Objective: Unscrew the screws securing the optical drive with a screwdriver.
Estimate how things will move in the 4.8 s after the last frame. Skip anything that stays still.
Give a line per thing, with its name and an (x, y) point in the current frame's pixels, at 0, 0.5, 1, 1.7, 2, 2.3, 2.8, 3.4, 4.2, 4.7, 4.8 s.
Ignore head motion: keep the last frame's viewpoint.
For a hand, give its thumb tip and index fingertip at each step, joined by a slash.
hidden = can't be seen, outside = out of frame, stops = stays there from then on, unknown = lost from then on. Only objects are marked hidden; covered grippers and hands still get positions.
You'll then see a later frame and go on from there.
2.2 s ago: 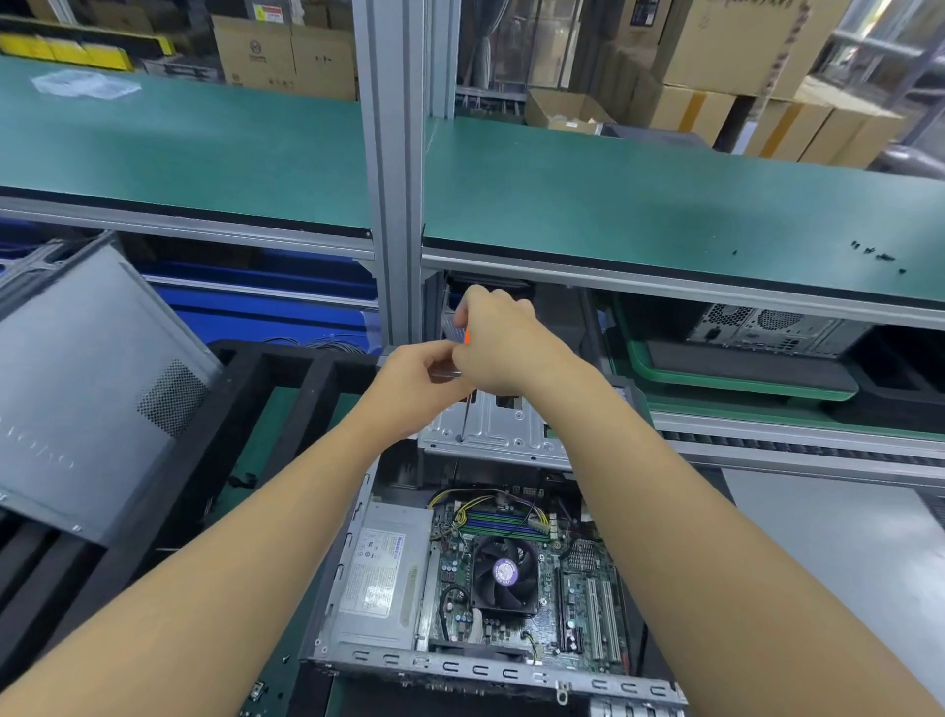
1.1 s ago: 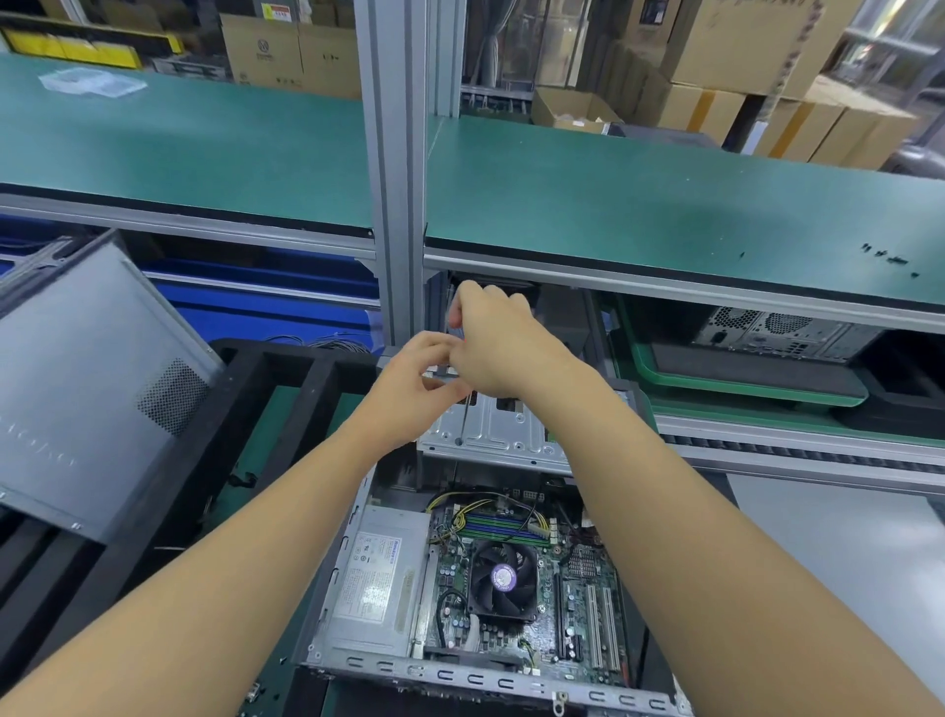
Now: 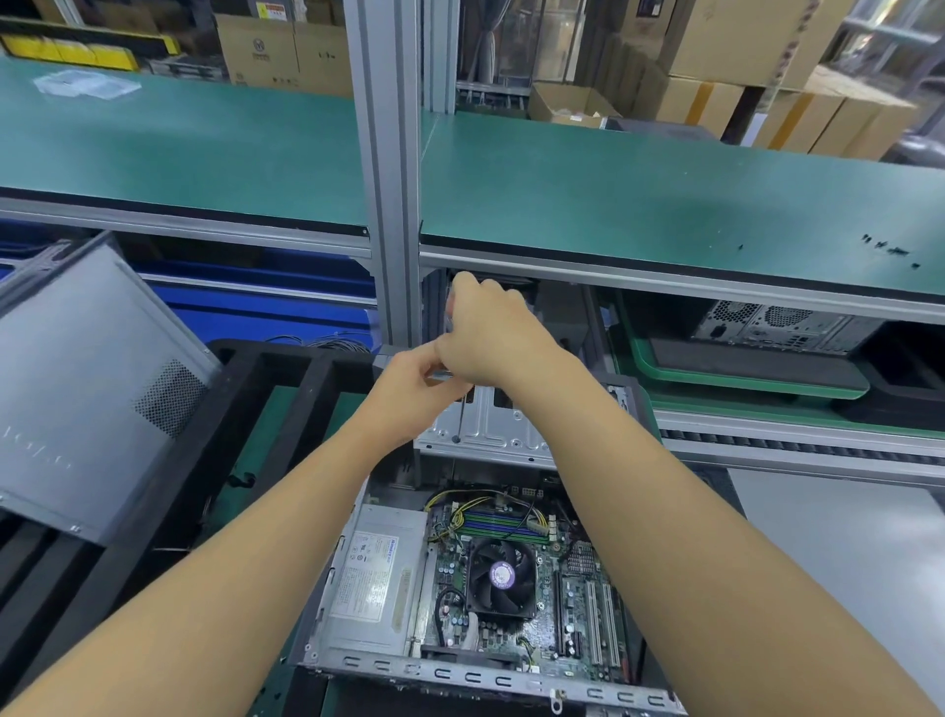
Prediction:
orange and black screwdriver: (465, 377) (459, 377) (461, 378) (462, 381) (460, 377) (459, 377) (470, 355) (486, 325) (507, 305) (399, 308) (356, 319)
left hand: (472, 379)/(476, 366) (475, 375)/(473, 357) (478, 377)/(481, 357) (468, 380)/(472, 366) (482, 382)/(474, 354) (480, 383)/(470, 354) (411, 409)/(402, 435) (461, 487)/(432, 486) (463, 484)/(449, 520) (416, 414)/(384, 456) (382, 421)/(366, 464)
right hand: (447, 337)/(453, 312) (443, 335)/(449, 310) (449, 325)/(453, 307) (440, 331)/(450, 308) (446, 322)/(456, 303) (434, 317)/(461, 307) (462, 299)/(474, 287) (477, 259)/(496, 240) (506, 226)/(525, 212) (351, 192)/(390, 191) (293, 209)/(334, 202)

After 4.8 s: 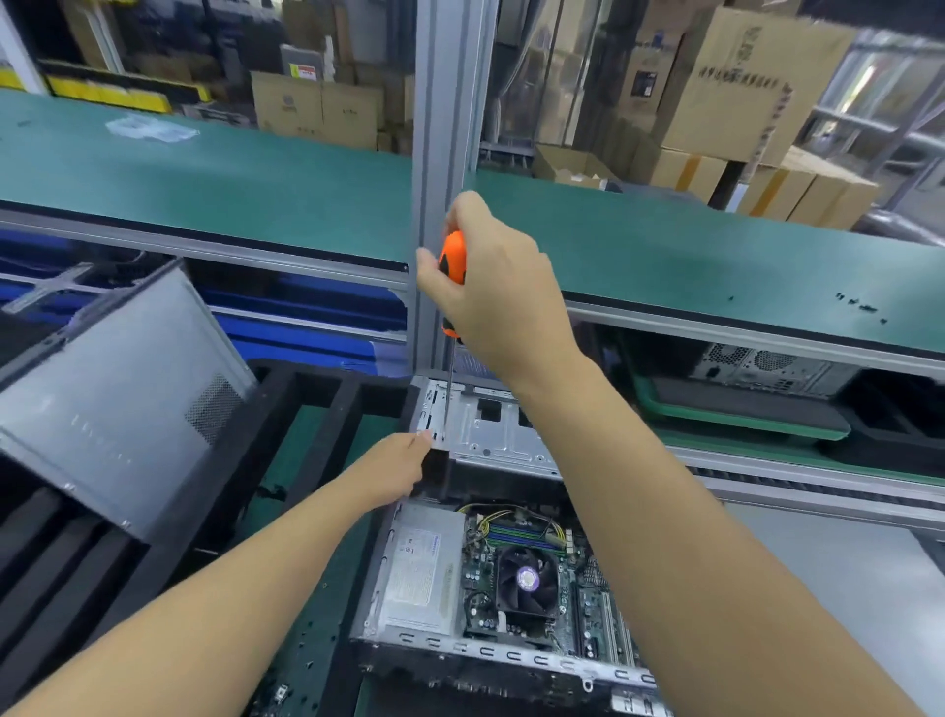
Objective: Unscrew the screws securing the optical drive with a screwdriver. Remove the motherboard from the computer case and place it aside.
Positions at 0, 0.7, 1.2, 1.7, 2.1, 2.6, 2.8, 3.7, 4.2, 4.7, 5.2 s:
orange and black screwdriver: (452, 331) (253, 470) (9, 524) outside outside outside outside outside hidden hidden hidden
left hand: (429, 430)/(415, 466) (279, 602)/(297, 595) (144, 490)/(214, 514) outside outside outside outside outside (314, 482)/(327, 478) (504, 517)/(505, 507) (497, 496)/(491, 509)
right hand: (422, 248)/(451, 245) (222, 399)/(258, 405) outside outside outside outside outside outside (351, 496)/(332, 494) (514, 576)/(528, 540) (529, 620)/(517, 532)

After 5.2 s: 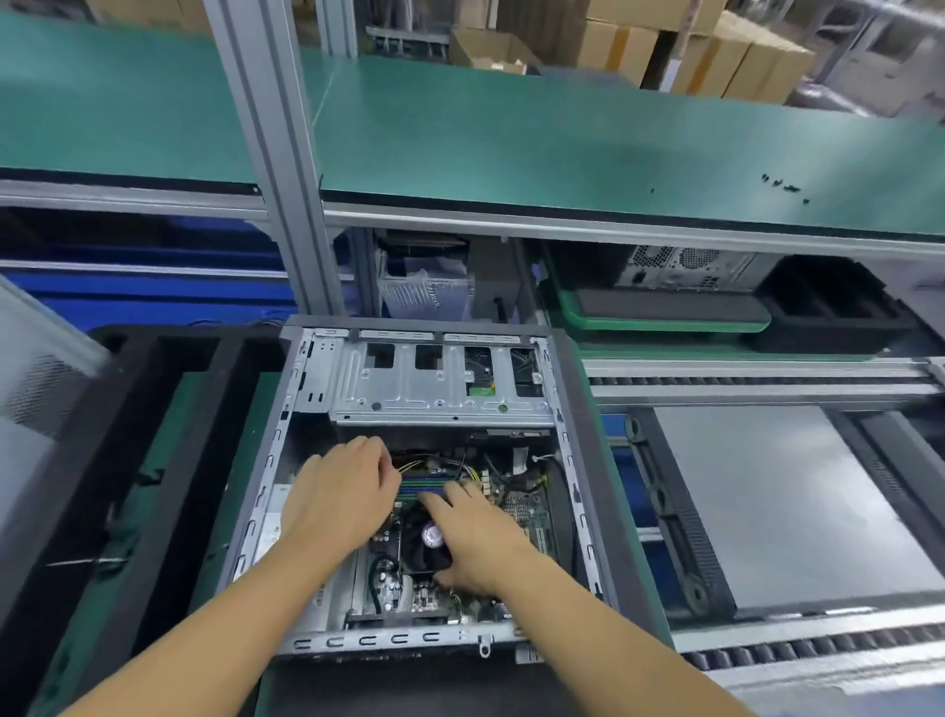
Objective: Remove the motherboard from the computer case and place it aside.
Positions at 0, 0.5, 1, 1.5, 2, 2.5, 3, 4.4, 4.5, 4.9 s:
green motherboard with CPU fan: (465, 543) (456, 520) (455, 521) (454, 519) (451, 498) (452, 493) (452, 497) (450, 490) (451, 491) (445, 499)
left hand: (389, 456)/(385, 470) (383, 453)/(381, 468) (383, 459)/(384, 469) (390, 469)/(388, 475) (407, 515)/(408, 520) (334, 448)/(351, 446) (327, 449)/(354, 460) (366, 536)/(347, 508) (366, 542)/(347, 513) (361, 551)/(342, 527)
right hand: (440, 575)/(423, 485) (435, 524)/(420, 448) (467, 550)/(476, 542) (459, 570)/(447, 545) (438, 538)/(442, 522) (438, 509)/(449, 506) (436, 515)/(447, 514) (427, 503)/(453, 507) (429, 507)/(454, 512) (432, 517)/(454, 525)

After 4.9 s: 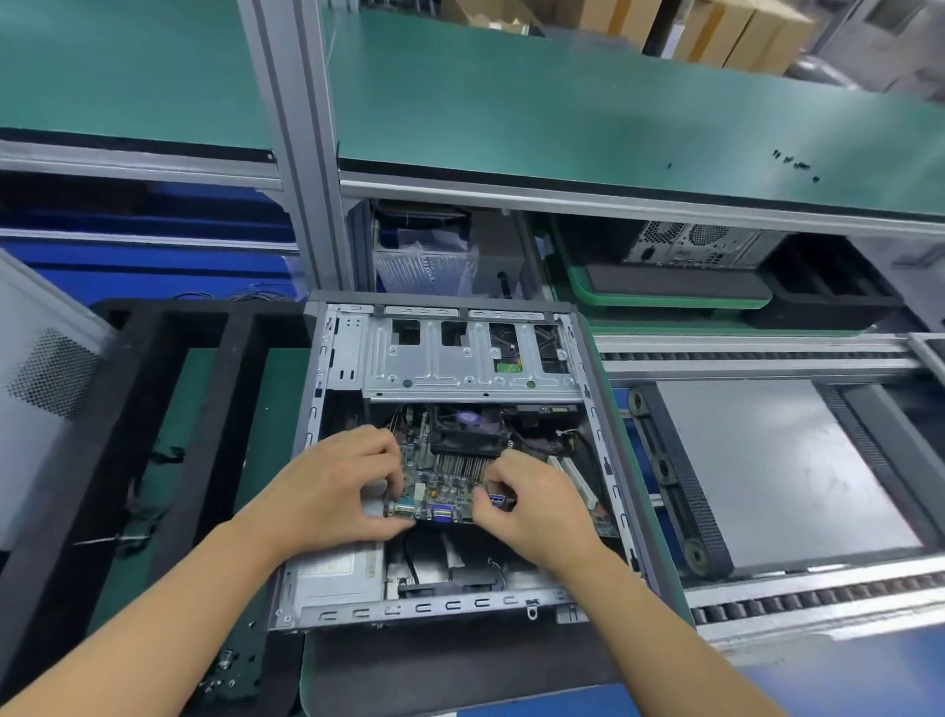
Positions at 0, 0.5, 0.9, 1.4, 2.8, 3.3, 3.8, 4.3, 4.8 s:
green motherboard with CPU fan: (489, 473) (489, 478) (492, 490) (494, 478) (540, 418) (762, 384) (675, 348) (336, 365) (165, 440)
left hand: (410, 525)/(391, 502) (412, 527)/(381, 511) (408, 533)/(379, 518) (400, 503)/(386, 472) (351, 426)/(333, 381) (487, 428)/(496, 420) (500, 350)/(518, 357) (97, 388)/(137, 396) outside
right hand: (477, 491)/(496, 497) (483, 497)/(499, 506) (484, 505)/(501, 520) (483, 484)/(500, 497) (617, 344)/(671, 403) (908, 349)/(932, 439) (772, 378)/(772, 406) (271, 460)/(333, 471) outside

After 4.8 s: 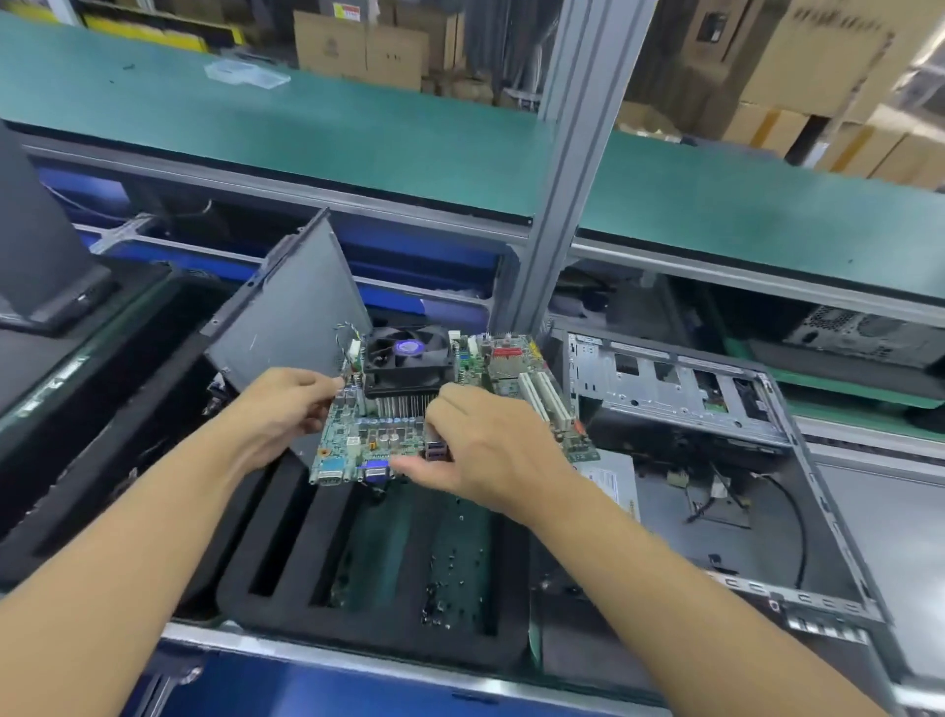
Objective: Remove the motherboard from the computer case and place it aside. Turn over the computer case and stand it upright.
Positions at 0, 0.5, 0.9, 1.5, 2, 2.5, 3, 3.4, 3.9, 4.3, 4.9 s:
green motherboard with CPU fan: (446, 409) (437, 489) (425, 505) (171, 455) stops
open metal computer case: (691, 473) (691, 473) (691, 473) (691, 473) (691, 473) (691, 473) (691, 473) (691, 473) (691, 473) (447, 438) (429, 418)
left hand: (342, 384)/(343, 402) (354, 463)/(354, 470) (339, 478)/(347, 476) (421, 388)/(434, 384) (448, 436)/(428, 401) (406, 419)/(419, 416) (314, 410)/(325, 411) (286, 407)/(294, 407) (261, 420)/(271, 409) (286, 428)/(276, 408) (239, 340)/(257, 346)
right hand: (395, 453)/(448, 439) (410, 559)/(424, 531) (392, 569)/(402, 542) (454, 457)/(463, 460) (514, 451)/(512, 443) (502, 443)/(492, 439) (416, 432)/(405, 430) (325, 452)/(334, 458) (285, 518)/(329, 499) (286, 514)/(333, 506) (258, 440)/(298, 444)

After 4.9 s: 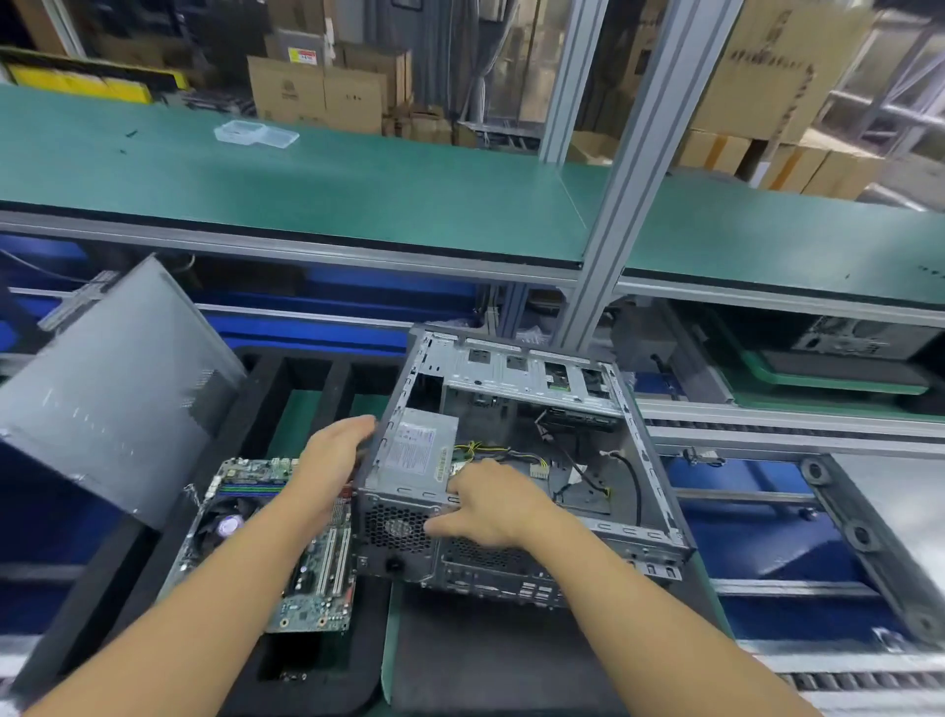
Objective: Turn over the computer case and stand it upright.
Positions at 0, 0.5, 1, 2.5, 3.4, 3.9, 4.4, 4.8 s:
open metal computer case: (520, 466) (498, 459) (497, 434) (524, 340) (550, 345) (546, 351) (538, 343) (540, 334)
left hand: (376, 421)/(383, 423) (321, 489)/(355, 522) (341, 370)/(387, 376) (384, 309)/(381, 313) (456, 364)/(435, 314) (454, 394)/(440, 388) (446, 385)/(435, 395) (452, 376)/(439, 384)
right hand: (422, 523)/(455, 519) (389, 454)/(439, 452) (418, 351)/(449, 351) (585, 215)/(588, 243) (626, 271)/(612, 292) (635, 412)/(635, 420) (629, 413)/(638, 419) (629, 398)/(633, 401)

